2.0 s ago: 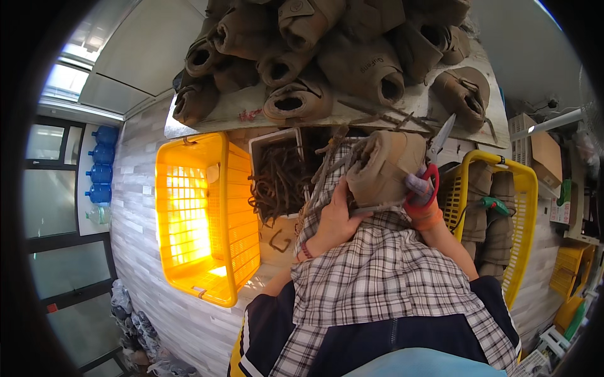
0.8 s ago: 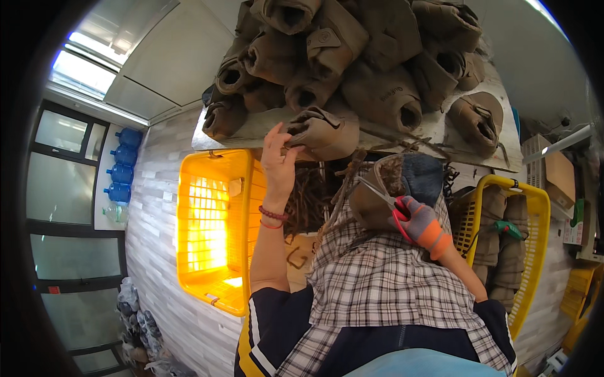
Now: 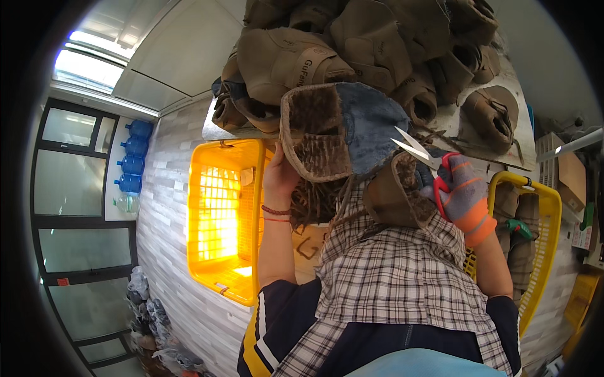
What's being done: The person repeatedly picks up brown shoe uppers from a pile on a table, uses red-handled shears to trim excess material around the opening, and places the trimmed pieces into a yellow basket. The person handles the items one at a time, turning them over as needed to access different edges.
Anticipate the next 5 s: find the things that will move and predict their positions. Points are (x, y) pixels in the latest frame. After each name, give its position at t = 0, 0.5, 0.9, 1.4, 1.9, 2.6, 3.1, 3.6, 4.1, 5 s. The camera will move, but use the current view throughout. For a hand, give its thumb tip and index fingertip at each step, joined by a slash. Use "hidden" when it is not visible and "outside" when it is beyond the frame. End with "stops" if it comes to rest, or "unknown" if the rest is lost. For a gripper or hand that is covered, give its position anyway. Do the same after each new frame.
red-handled shears: (435, 166) (371, 138) (383, 138) (510, 213) (527, 223) (429, 200) (451, 199) (455, 187) (429, 183) (542, 232)
brown fur-lined shoe upper: (398, 191) (398, 191) (398, 191) (398, 191) (398, 191) (384, 202) (383, 202) (385, 202) (388, 213) (387, 197)
brown fur-lined shoe upper: (338, 130) (340, 135) (363, 136) (468, 179) (496, 194) (418, 191) (421, 192) (423, 192) (445, 183) (424, 191)
brown fur-lined shoe upper: (291, 64) (291, 64) (291, 64) (291, 64) (303, 122) (296, 125) (264, 170) (279, 163) (375, 149) (510, 206)
left hand: (277, 144)/(290, 131) (282, 145)/(300, 132) (323, 149)/(331, 136) (300, 138)/(318, 155) (308, 140)/(304, 148) (337, 139)/(290, 132) (257, 185)/(248, 171) (266, 191)/(272, 173) (347, 147)/(350, 117) (367, 204)/(368, 197)
right hand: (436, 180)/(445, 163) (390, 150)/(394, 129) (374, 162)/(386, 138) (467, 226)/(477, 189) (499, 233)/(507, 201) (418, 214)/(419, 197) (440, 209)/(443, 199) (438, 200)/(443, 185) (401, 222)/(414, 177) (533, 239)/(528, 208)

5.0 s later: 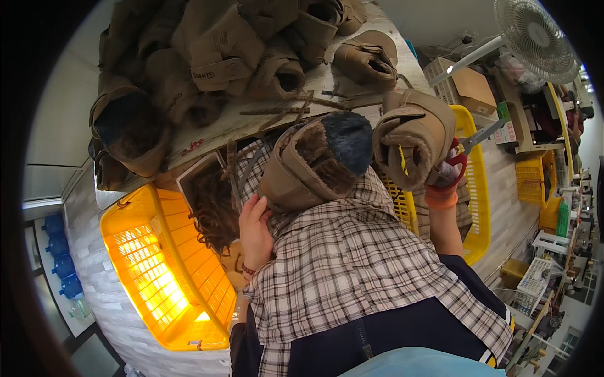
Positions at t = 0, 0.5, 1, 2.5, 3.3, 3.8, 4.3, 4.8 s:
red-handled shears: (462, 151) (358, 146) (349, 168) (298, 114) (302, 118) (324, 113) (310, 112) (344, 108)
brown fur-lined shoe upper: (280, 184) (271, 189) (276, 198) (270, 220) stops
brown fur-lined shoe upper: (316, 160) (304, 177) (305, 182) (306, 200) stops
brown fur-lined shoe upper: (415, 139) (343, 163) (328, 172) (335, 200) stops
brown fur-lined shoe upper: (134, 129) (134, 129) (134, 129) (235, 134) (235, 136) (228, 141) (233, 136) (225, 132)
left hand: (264, 200)/(263, 192) (252, 186)/(267, 174) (210, 199)/(208, 198) (181, 165)/(184, 165) (184, 165)/(188, 162) (181, 170)/(185, 170) (185, 166)/(188, 163) (181, 172)/(183, 168)
right hand: (456, 161)/(437, 133) (340, 179)/(333, 155) (342, 180)/(332, 170) (306, 120)/(306, 102) (309, 123)/(314, 107) (323, 128)/(327, 108) (317, 120)/(323, 103) (326, 127)/(325, 105)

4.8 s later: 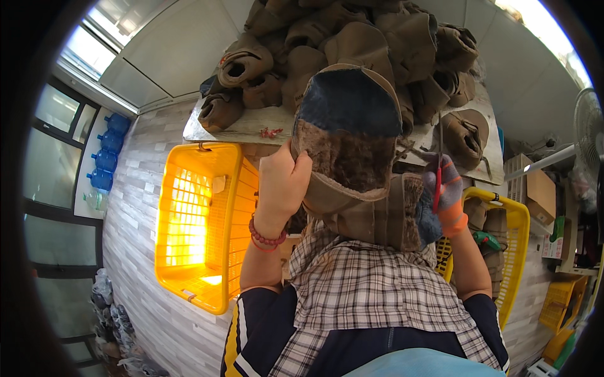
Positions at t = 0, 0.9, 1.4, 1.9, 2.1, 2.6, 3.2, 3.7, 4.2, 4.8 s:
red-handled shears: (439, 168) (441, 166) (438, 176) (519, 221) (508, 220) (487, 220) (495, 202) (458, 246) hidden hidden
brown fur-lined shoe upper: (346, 141) (377, 138) (433, 150) (480, 192) (474, 188) (454, 190) (458, 203) (464, 190) (453, 193) (451, 196)
left hand: (305, 151)/(304, 149) (331, 155)/(326, 141) (415, 139)/(409, 123) (448, 207)/(444, 175) (445, 204)/(444, 170) (431, 195)/(431, 152) (423, 199)/(428, 156) (425, 196)/(425, 147) (419, 200)/(419, 151) (418, 200)/(418, 149)
right hand: (420, 176)/(425, 159) (442, 173)/(449, 160) (421, 197)/(430, 180) (491, 225)/(493, 196) (492, 226)/(491, 200) (487, 236)/(498, 222) (509, 211)/(516, 197) (459, 239)/(463, 231) (431, 220)/(443, 198) (437, 220)/(445, 200)

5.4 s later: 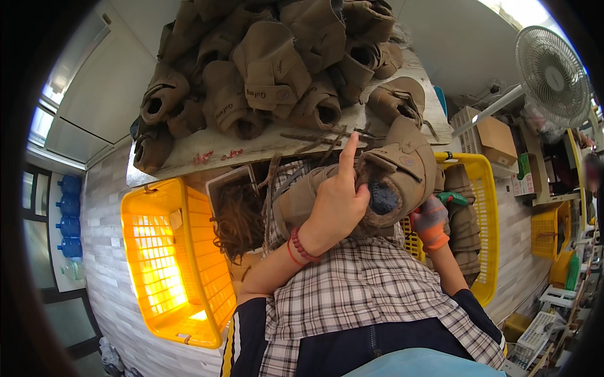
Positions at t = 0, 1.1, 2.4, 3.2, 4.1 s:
red-handled shears: (415, 217) (375, 182) (432, 193) (467, 206) (428, 204)
brown fur-lined shoe upper: (291, 205) (291, 205) (290, 224) (294, 206) (294, 206)
brown fur-lined shoe upper: (311, 188) (311, 188) (315, 217) hidden (314, 200)
brown fur-lined shoe upper: (366, 224) (366, 224) (336, 212) hidden (331, 194)
brown fur-lined shoe upper: (396, 174) (366, 199) (371, 205) hidden (357, 194)
brown fur-lined shoe upper: hidden hidden (197, 90) (411, 182) (399, 213)
left hand: (361, 188)/(350, 135) (350, 226)/(343, 224) (144, 129)/(149, 118) (356, 191)/(364, 177) (362, 244)/(364, 235)
right hand: (410, 204)/(417, 193) (356, 204)/(354, 194) (427, 205)/(413, 192) (440, 215)/(448, 192) (406, 224)/(408, 202)

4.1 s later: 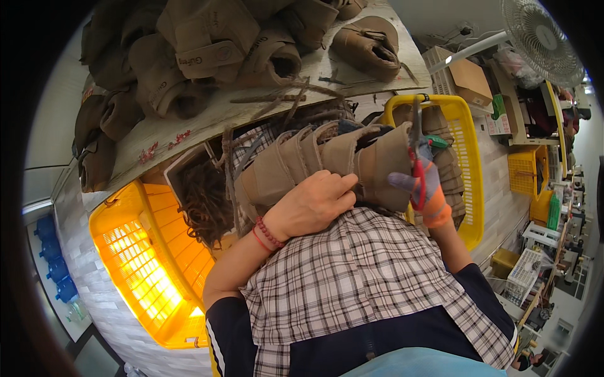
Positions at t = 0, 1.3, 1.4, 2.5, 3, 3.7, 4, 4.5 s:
red-handled shears: (416, 156) (411, 157) (413, 155) (394, 161) (304, 181) (309, 129) (326, 168) (477, 159)
brown fur-lined shoe upper: (257, 187) (258, 197) (258, 196) hidden hidden hidden hidden (270, 188)
brown fur-lined shoe upper: (280, 170) (284, 178) (285, 177) hidden hidden hidden hidden (292, 165)
brown fur-lined shoe upper: (300, 158) (305, 170) (305, 169) hidden hidden hidden hidden (312, 151)
brown fur-lined shoe upper: (330, 153) (325, 166) (326, 166) hidden hidden hidden hidden hidden
brown fur-lined shoe upper: (385, 170) (360, 163) (362, 163) (424, 153) (424, 153) (424, 153) hidden hidden
brown fur-lined shoe upper: (208, 38) (213, 21) (214, 23) (258, 143) (262, 152) (253, 160) (259, 160) (424, 150)
left hand: (347, 211)/(347, 201) (194, 65)/(201, 30) (191, 63)/(195, 27) (186, 176)/(200, 132) (202, 188)/(218, 146) (204, 195)/(219, 152) (199, 198)/(214, 150) (386, 172)/(392, 129)
right hand: (395, 181)/(392, 154) (403, 155)/(394, 153) (405, 154)/(395, 152) (362, 192)/(378, 165) (329, 190)/(327, 150) (301, 200)/(290, 176) (347, 172)/(348, 143) (442, 166)/(451, 144)

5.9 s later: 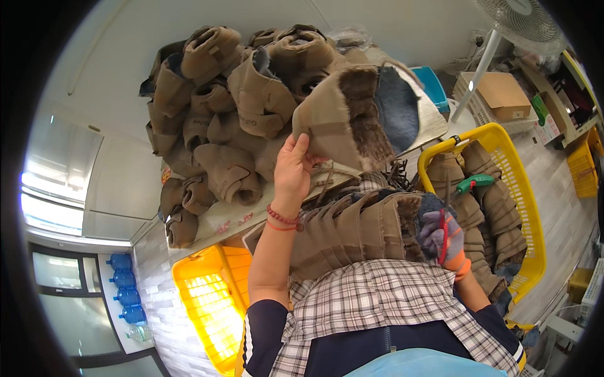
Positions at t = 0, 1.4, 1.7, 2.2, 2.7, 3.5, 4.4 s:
red-handled shears: (444, 219) (364, 152) (360, 175) (363, 171) (467, 146) (416, 221) (429, 204)
brown fur-lined shoe upper: (300, 253) (306, 259) (306, 259) (306, 259) (306, 259) (289, 261) (279, 276)
brown fur-lined shoe upper: (321, 240) (330, 252) (330, 252) (330, 252) (330, 252) (303, 256) (291, 262)
brown fur-lined shoe upper: (337, 234) (350, 247) (350, 247) (350, 247) (337, 248) (318, 250) (309, 251)
brown fur-lined shoe upper: (353, 230) (368, 242) (368, 242) (368, 242) (352, 244) (331, 246) (322, 244)
brown fur-lined shoe upper: (370, 227) (385, 238) (385, 238) (385, 238) (369, 240) (346, 243) (341, 236)
brown fur-lined shoe upper: (401, 226) (403, 236) (403, 236) (403, 236) (403, 236) (364, 244) (358, 232)
brown fur-lined shoe upper: (354, 115) (327, 171) (331, 171) (334, 174) (426, 162) (399, 235) (395, 219)
left hand: (302, 136)/(313, 126) (268, 198)/(284, 184) (270, 197)/(282, 183) (271, 196)/(285, 179) (389, 186)/(378, 153) (290, 258)/(292, 253) (240, 192)/(225, 179)
right hand: (434, 234)/(429, 218) (374, 171)/(382, 143) (379, 177)/(378, 152) (383, 173)/(379, 152) (433, 168)/(442, 141) (400, 240)/(394, 224) (427, 213)/(417, 208)

